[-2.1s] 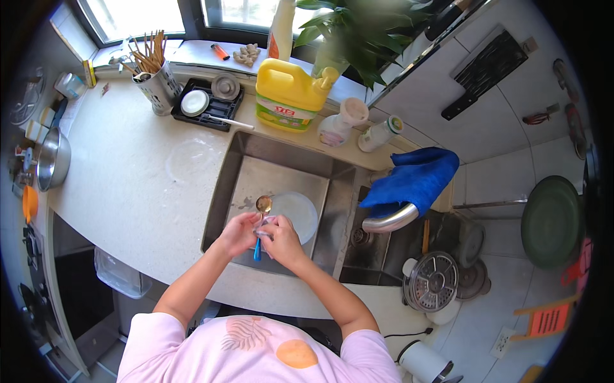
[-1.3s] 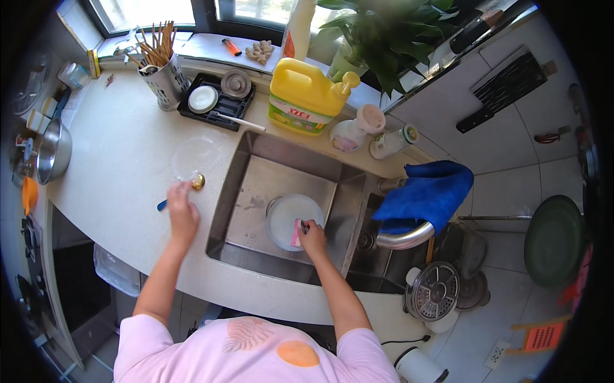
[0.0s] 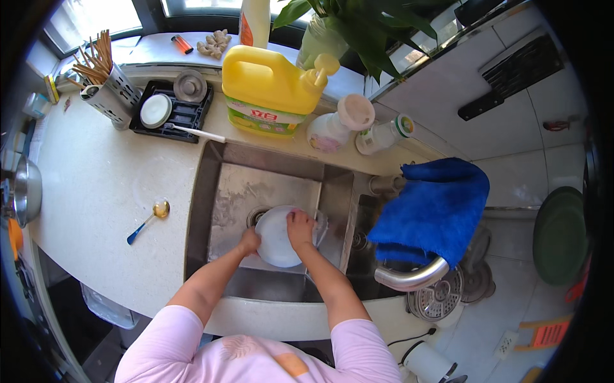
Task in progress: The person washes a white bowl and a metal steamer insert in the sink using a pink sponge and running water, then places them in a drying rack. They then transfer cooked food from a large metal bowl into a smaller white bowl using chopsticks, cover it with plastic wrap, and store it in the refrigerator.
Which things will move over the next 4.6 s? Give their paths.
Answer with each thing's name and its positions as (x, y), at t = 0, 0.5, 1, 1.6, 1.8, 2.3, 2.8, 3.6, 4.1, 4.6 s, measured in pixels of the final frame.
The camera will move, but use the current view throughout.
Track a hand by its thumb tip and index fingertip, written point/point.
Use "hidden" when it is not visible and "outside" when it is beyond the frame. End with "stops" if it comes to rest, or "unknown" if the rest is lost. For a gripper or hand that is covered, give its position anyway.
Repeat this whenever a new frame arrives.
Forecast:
white bowl: (283, 236) (287, 234) (278, 235) (263, 236) (267, 242) (272, 255) (271, 256) (266, 280) (268, 273) (274, 271)
pink sponge: (296, 214) (274, 223) (282, 268) (275, 255) (269, 266) (308, 280) (243, 266) (306, 250) (272, 255) (324, 268)
left hand: (260, 235)/(260, 229) (261, 230)/(260, 232) (253, 236)/(256, 227) (247, 233)/(250, 233) (255, 234)/(252, 233) (238, 250)/(243, 231) (260, 270)/(256, 243) (240, 252)/(243, 239) (247, 259)/(244, 241) (249, 254)/(245, 235)
right hand: (291, 223)/(292, 217) (272, 230)/(270, 223) (276, 262)/(272, 257) (271, 255)/(270, 243) (261, 270)/(261, 248) (306, 261)/(294, 242) (249, 265)/(246, 251) (303, 251)/(304, 239) (274, 265)/(261, 252) (326, 265)/(324, 246)

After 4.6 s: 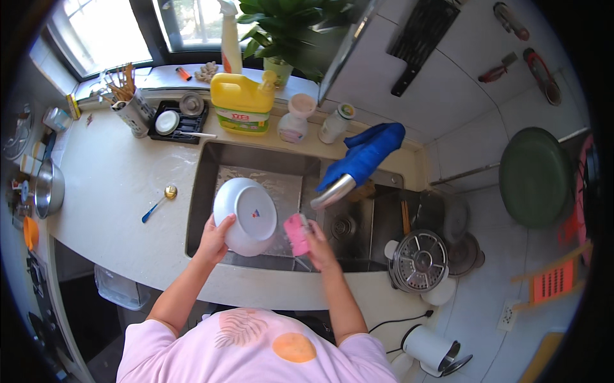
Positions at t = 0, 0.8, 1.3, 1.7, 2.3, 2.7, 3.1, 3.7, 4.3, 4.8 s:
white bowl: (246, 216) (256, 220) (268, 215) (279, 213) (288, 213) (289, 204) (286, 210) (266, 213) (289, 225) (287, 207)
pink sponge: (297, 235) (318, 262) stops
left hand: (233, 215)/(232, 206) (245, 216)/(241, 208) (261, 212)/(257, 205) (276, 212)/(270, 205) (287, 211)/(283, 206) (292, 215)/(287, 209) (291, 217)/(285, 213) (246, 205)/(251, 199) (306, 199)/(307, 192) (262, 210)/(260, 203)
right hand: (300, 232)/(299, 219) (318, 259)/(320, 246) (368, 148)/(369, 146) (363, 144)/(368, 138) (376, 161)/(375, 162) (352, 194)/(352, 192) (286, 189)/(284, 180) (290, 189)/(285, 191) (287, 220)/(290, 214) (300, 219)/(303, 208)

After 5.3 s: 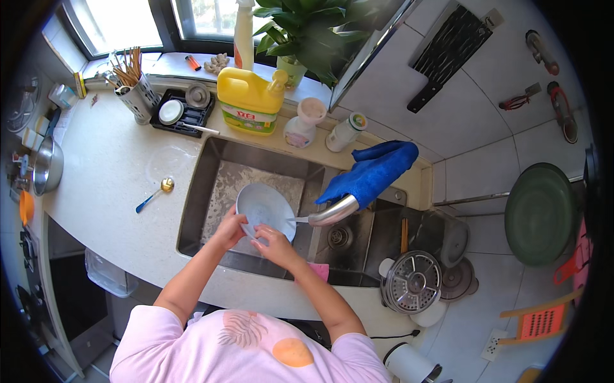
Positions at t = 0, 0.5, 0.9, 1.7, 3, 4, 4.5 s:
gold spoon with blue handle: (156, 193) (156, 193) (156, 193) (153, 197) (277, 213) (235, 230) (229, 200)
white bowl: (265, 214) (265, 211) (273, 216) (305, 223) (362, 258) (275, 213) (255, 207)
left hand: (245, 219)/(248, 202) (236, 203)/(244, 204) (246, 201)/(257, 206) (164, 193)/(166, 177) (287, 193)/(284, 202) (244, 218)/(245, 213) (232, 203)/(232, 197)
right hand: (255, 240)/(255, 232) (270, 211)/(275, 208) (267, 199)/(269, 195) (325, 225)/(323, 216) (381, 278)/(385, 262) (306, 213)/(312, 204) (337, 207)/(338, 203)

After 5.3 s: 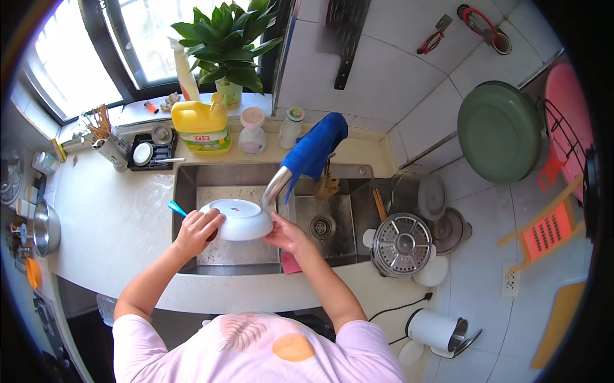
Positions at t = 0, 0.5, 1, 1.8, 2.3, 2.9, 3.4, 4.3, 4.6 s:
gold spoon with blue handle: (186, 215) (146, 217) (146, 203) (170, 226) (292, 246) (396, 213) (399, 217) (387, 236) (379, 224)
white bowl: (237, 219) (211, 223) (206, 216) (205, 229) (341, 240) (413, 231) (407, 230) (395, 237) (392, 234)
perforated metal steamer insert: (402, 245) (402, 245) (402, 245) (408, 244) (431, 262) (431, 282) (427, 288) (423, 279) (418, 269)
left hand: (215, 227)/(222, 215) (181, 239)/(187, 233) (180, 227)/(189, 217) (180, 230)/(184, 219) (317, 252)/(340, 236) (415, 238)/(427, 230) (412, 240)/(424, 234) (406, 259)/(413, 248) (402, 239)/(406, 234)
right hand: (272, 210)/(259, 218) (254, 226)/(241, 224) (350, 244)/(355, 245) (415, 270)/(405, 268) (429, 292)/(421, 285) (426, 309)/(420, 301) (423, 314)/(417, 305) (424, 308)/(417, 300) (422, 300)/(412, 293)

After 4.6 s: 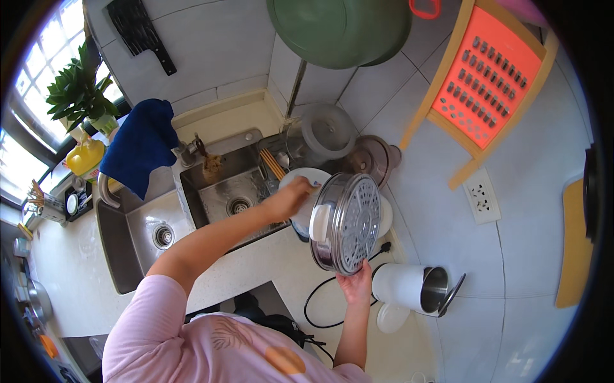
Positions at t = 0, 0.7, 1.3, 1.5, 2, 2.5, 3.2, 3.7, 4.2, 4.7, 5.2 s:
gold spoon with blue handle: (279, 186) (271, 168) stops
perforated metal steamer insert: (346, 223) (340, 224) (314, 199) stops
left hand: (303, 193)/(305, 186) (277, 154)/(273, 153) (284, 158)/(280, 163) (286, 174)/(283, 177) (279, 182)/(275, 177) (164, 278)/(166, 272) (82, 300)/(79, 293) (122, 257)/(122, 249) (76, 260)/(75, 252) (109, 246)/(110, 241) (102, 226)/(103, 219)
right hand: (367, 259)/(353, 253) (363, 258)/(351, 253) (339, 223)/(338, 228) (341, 217)/(343, 224) (347, 215)/(360, 213) (200, 258)/(193, 252) (138, 314)/(138, 311) (147, 305)/(148, 301) (139, 299)/(140, 297) stops

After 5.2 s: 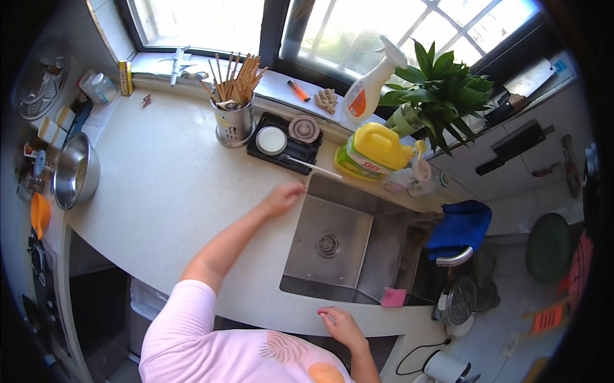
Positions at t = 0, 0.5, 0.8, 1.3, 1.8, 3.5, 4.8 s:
left hand: (293, 195)/(301, 191) (343, 243)/(345, 243) (369, 242)/(373, 242) (379, 242)/(386, 241) (372, 233)/(376, 236) (313, 284)/(317, 278) (164, 375)/(162, 371)
right hand: (324, 315)/(321, 311) (417, 266)/(415, 264) (438, 221)/(436, 218) (440, 225)/(436, 225) (365, 233)/(358, 230) (352, 281)/(350, 271) (215, 330)/(219, 326)

